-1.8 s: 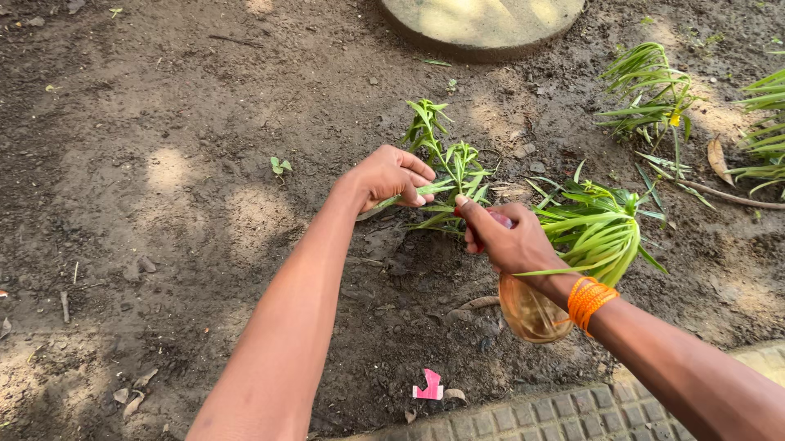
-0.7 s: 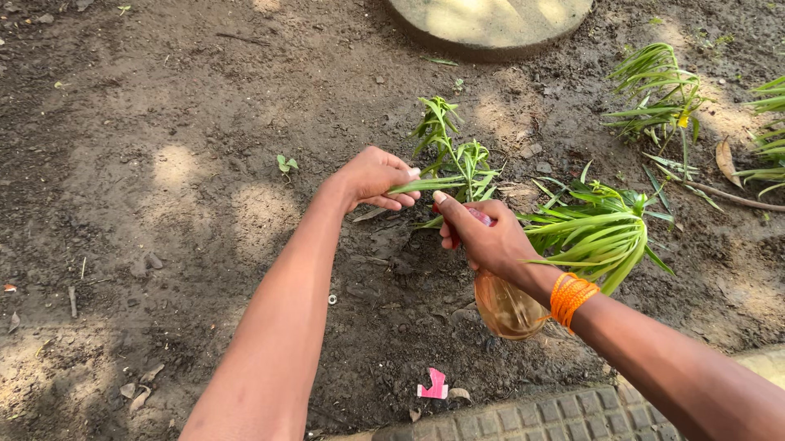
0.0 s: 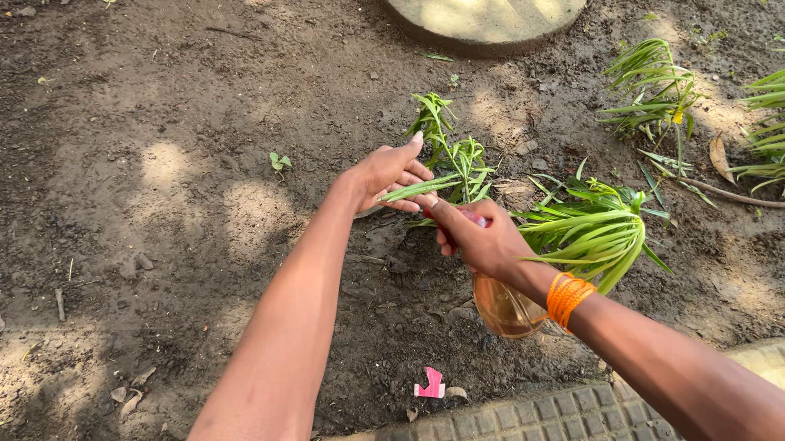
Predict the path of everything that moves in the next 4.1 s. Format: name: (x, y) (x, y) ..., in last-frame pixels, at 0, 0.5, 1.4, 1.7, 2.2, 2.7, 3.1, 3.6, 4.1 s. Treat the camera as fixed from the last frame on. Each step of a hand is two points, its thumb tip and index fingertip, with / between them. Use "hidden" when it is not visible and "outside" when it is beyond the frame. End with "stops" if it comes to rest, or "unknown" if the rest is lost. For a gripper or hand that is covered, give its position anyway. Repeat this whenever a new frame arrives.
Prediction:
orange spray bottle with pink trigger head: (503, 294) (513, 296) (546, 290) (547, 291) (542, 293) (542, 291) (547, 290) (545, 280) (545, 274)
left hand: (418, 135)/(429, 177) (419, 132)/(428, 176) (457, 169)/(439, 185) (479, 188)/(444, 202) (460, 187)/(460, 195) (466, 180)/(474, 182) (468, 176)/(474, 180) (477, 171)/(484, 175) (477, 155)/(485, 154)
right hand: (432, 202)/(442, 247) (449, 194)/(453, 234) (508, 177)/(500, 214) (508, 179)/(499, 214) (501, 183)/(489, 213) (505, 182)/(493, 213) (509, 179)/(498, 208) (519, 168)/(503, 193) (510, 159)/(494, 186)

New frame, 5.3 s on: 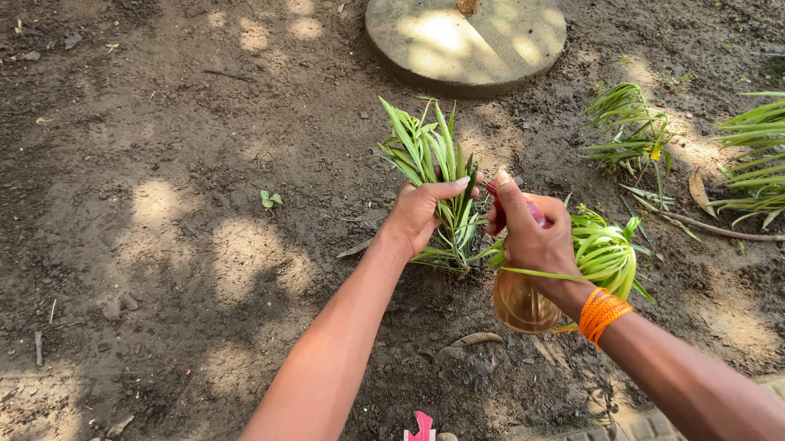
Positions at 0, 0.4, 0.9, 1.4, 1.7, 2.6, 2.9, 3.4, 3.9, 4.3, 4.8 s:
orange spray bottle with pink trigger head: (524, 292) (527, 293) (527, 302) (530, 309) (533, 319) (537, 323) (534, 319) (529, 313) (527, 302) (527, 297) (528, 304)
left hand: (464, 184)/(474, 174) (464, 183)/(474, 173) (465, 185)/(476, 183) (451, 189)/(448, 189) (446, 202)/(438, 204) (458, 226)/(464, 218) (457, 209)/(465, 212) stops
right hand: (503, 179)/(491, 224) (499, 182)/(489, 223) (495, 197)/(478, 219) (484, 203)/(475, 232) (480, 213)/(474, 242) (483, 219)/(482, 256) (484, 219)/(486, 258) (482, 207)/(484, 248) (491, 193)/(487, 236) (495, 188)/(490, 232) (503, 190)/(489, 220)

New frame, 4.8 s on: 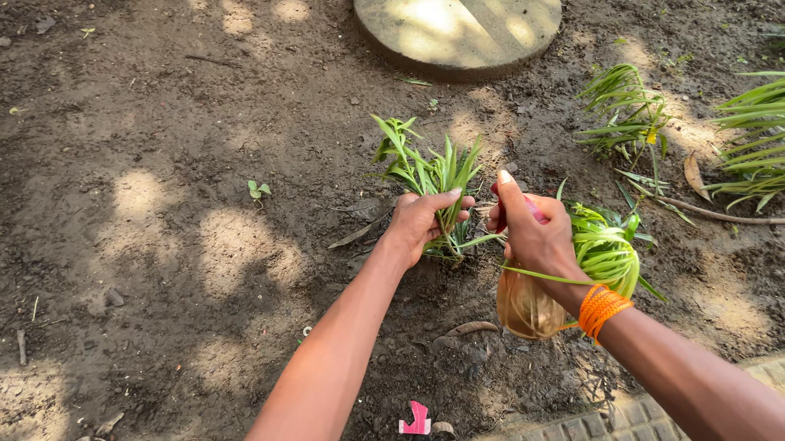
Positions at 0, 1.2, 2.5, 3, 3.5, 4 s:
orange spray bottle with pink trigger head: (527, 294) (531, 306) (540, 328) (529, 331) (519, 335) (518, 337)
left hand: (456, 192)/(463, 195) (418, 213)/(386, 177) (437, 242)/(439, 242) (424, 233)/(433, 234) (414, 252)/(427, 236) (410, 243)/(421, 237)
right hand: (505, 177)/(489, 208) (488, 196)/(485, 238) (468, 232)/(481, 274) (452, 235)/(465, 277) (446, 240)/(455, 279) (445, 239)/(454, 281)

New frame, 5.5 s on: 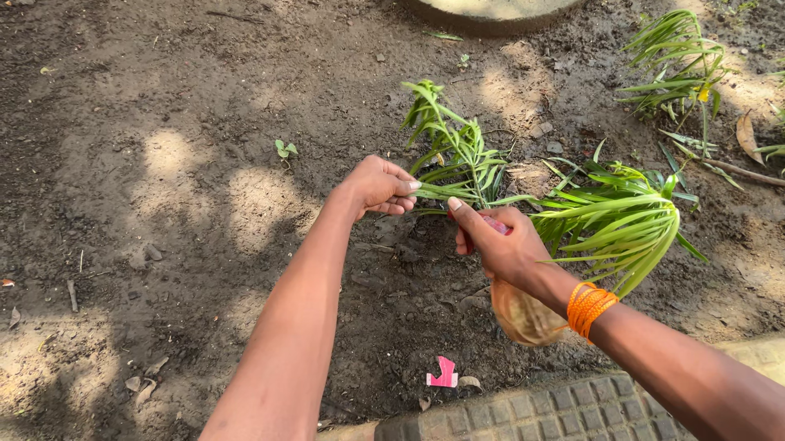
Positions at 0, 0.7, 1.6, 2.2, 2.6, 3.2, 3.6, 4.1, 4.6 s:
orange spray bottle with pink trigger head: (520, 304) (523, 307) (537, 303) (525, 305) (527, 304) (524, 307) (519, 296) (545, 259) (698, 145)
left hand: (416, 186)/(417, 188) (410, 193)/(414, 190) (425, 193)/(415, 180) (452, 213)/(438, 185) (456, 217)/(446, 193) (453, 218)/(440, 206) (454, 217)/(438, 206) (439, 210)/(400, 180) (519, 159)/(475, 153)
right hand: (453, 203)/(463, 249) (461, 201)/(463, 241) (478, 197)/(487, 244) (470, 197)/(480, 244) (475, 194)/(479, 240) (470, 201)/(480, 246) (478, 191)/(476, 229) (529, 152)/(511, 192) (663, 32)/(615, 88)

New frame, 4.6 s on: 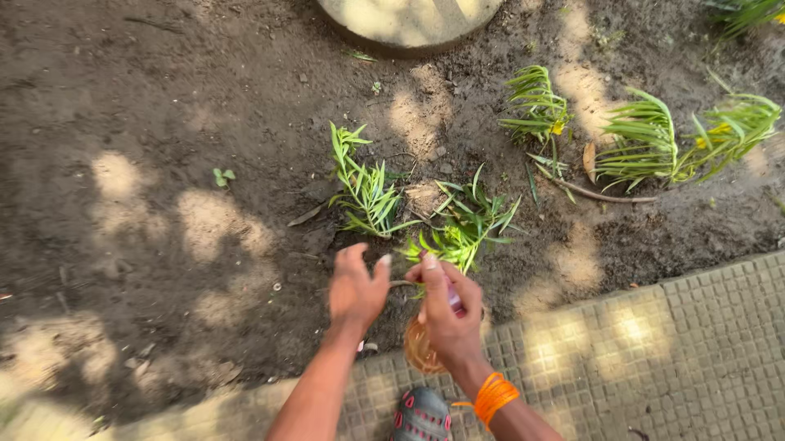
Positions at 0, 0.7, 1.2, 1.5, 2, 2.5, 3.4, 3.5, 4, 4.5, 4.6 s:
orange spray bottle with pink trigger head: (424, 341) outside outside outside (524, 414) (632, 360) (604, 354) (601, 360) (606, 364) stops
left hand: (385, 258)/(360, 242) (456, 309)/(422, 280) (419, 275)/(429, 275) (425, 299)/(412, 281) (439, 294)/(423, 289) (487, 289)/(467, 275) (481, 259)/(464, 253) (472, 253)/(464, 247) (493, 275)/(456, 251) (472, 267)/(457, 253) (486, 272)/(455, 247)
right hand: (428, 263)/(410, 280) (476, 354)/(468, 361) (453, 357)/(447, 385) (452, 365)/(443, 390) (489, 292)/(478, 333) (547, 299)/(549, 329) (524, 298)/(537, 331) stops

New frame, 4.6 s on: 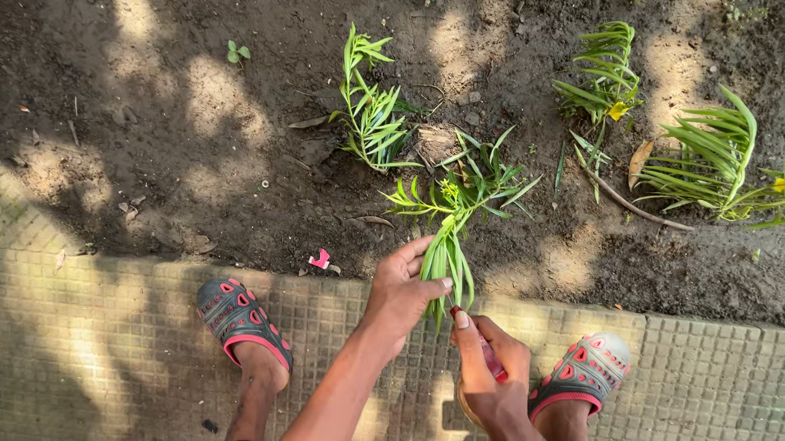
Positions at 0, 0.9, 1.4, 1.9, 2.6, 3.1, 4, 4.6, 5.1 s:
orange spray bottle with pink trigger head: (481, 392) (467, 396) (464, 389) (456, 386) (462, 383) (463, 372) (440, 339) stops
left hand: (447, 283)/(441, 241) (408, 241)/(434, 239) (381, 250)/(412, 220) (373, 235)/(379, 206) (372, 261)/(428, 269) (380, 183)/(382, 175) (356, 196)/(398, 183) (351, 193)/(401, 184) (342, 188)/(392, 181)
right hand: (462, 321)/(457, 338) (445, 329)/(442, 345) (468, 323)/(445, 335) (469, 319)/(446, 327) (472, 323)/(451, 325) (470, 310)/(453, 317) (424, 286)/(416, 297) (423, 274)/(415, 290) (423, 263)/(415, 290)

